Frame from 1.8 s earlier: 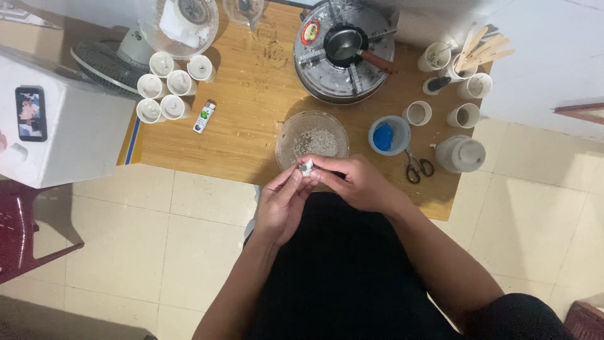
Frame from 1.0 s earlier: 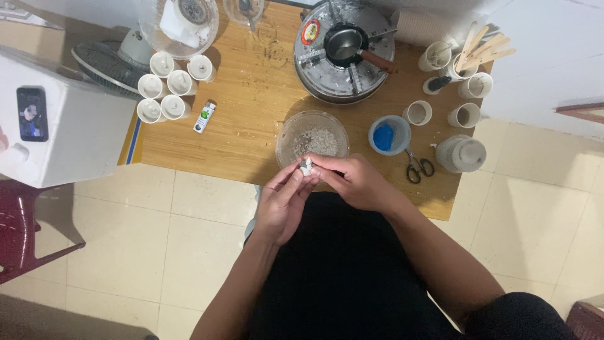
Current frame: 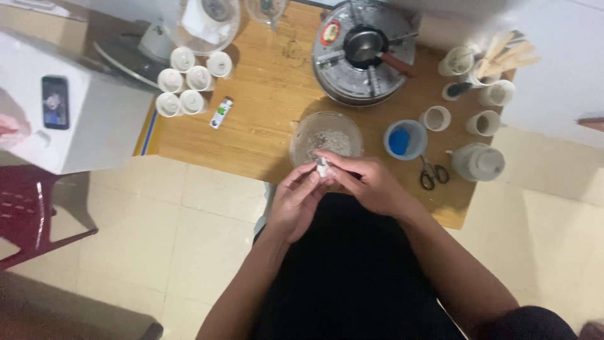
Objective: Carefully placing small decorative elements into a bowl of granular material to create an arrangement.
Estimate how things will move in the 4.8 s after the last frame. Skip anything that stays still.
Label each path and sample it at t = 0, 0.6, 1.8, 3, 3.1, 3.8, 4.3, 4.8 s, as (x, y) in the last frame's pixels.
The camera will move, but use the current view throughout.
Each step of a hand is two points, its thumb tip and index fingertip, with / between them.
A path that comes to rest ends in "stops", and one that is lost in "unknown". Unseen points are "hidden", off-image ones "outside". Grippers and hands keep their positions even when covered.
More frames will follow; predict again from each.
right hand: (328, 170)/(316, 147) (326, 172)/(314, 153) (328, 171)/(317, 154) (332, 168)/(322, 152) (329, 170)/(319, 153) (332, 172)/(322, 156) (340, 161)/(328, 148) (337, 164)/(329, 157)

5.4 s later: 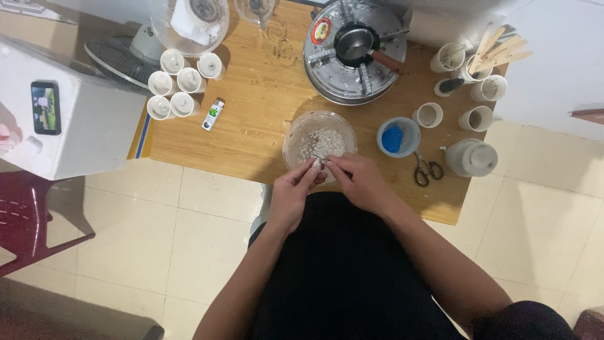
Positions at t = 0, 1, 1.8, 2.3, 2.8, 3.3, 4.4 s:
left hand: (316, 171)/(317, 157) (314, 170)/(315, 159) (312, 169)/(311, 159) stops

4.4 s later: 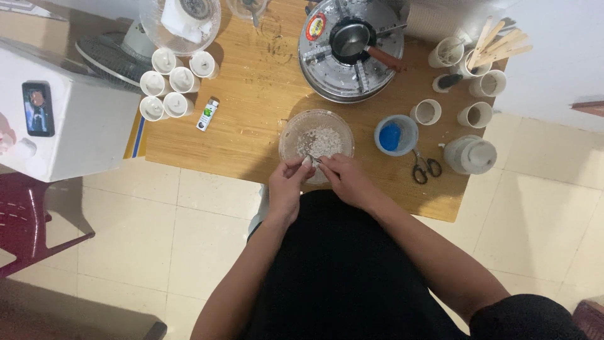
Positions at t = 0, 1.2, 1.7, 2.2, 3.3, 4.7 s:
small white plaster-like lump: (308, 161) (309, 162) (310, 162) (311, 163) (309, 164) (308, 145)
small thin dark metal tool: (316, 160) (317, 158) (316, 160) (316, 161) (315, 161) (320, 139)
left hand: (309, 162)/(306, 158) (307, 162)/(310, 159) (308, 162)/(309, 159) (308, 162)/(309, 160) (307, 164)/(306, 161) (303, 151)/(309, 134)
right hand: (319, 162)/(321, 170) (322, 163)/(320, 166) (320, 164)/(322, 167) (326, 166)/(330, 168) (320, 164)/(320, 166) (323, 146)/(315, 152)

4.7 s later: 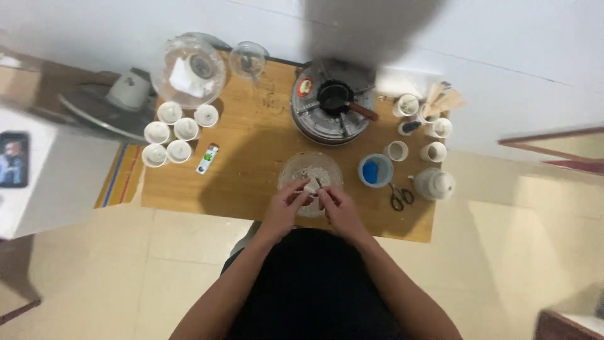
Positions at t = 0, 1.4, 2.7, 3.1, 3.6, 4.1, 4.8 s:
left hand: (307, 193)/(310, 179) (308, 190)/(313, 184) (303, 199)/(306, 196) (304, 200)/(309, 198) (305, 198)/(313, 195) stops
right hand: (322, 189)/(315, 194) (316, 195)/(314, 181) (312, 209)/(312, 194) (311, 208)/(311, 194) (313, 203)/(312, 192) (312, 199)/(314, 184) (311, 197)/(308, 183)

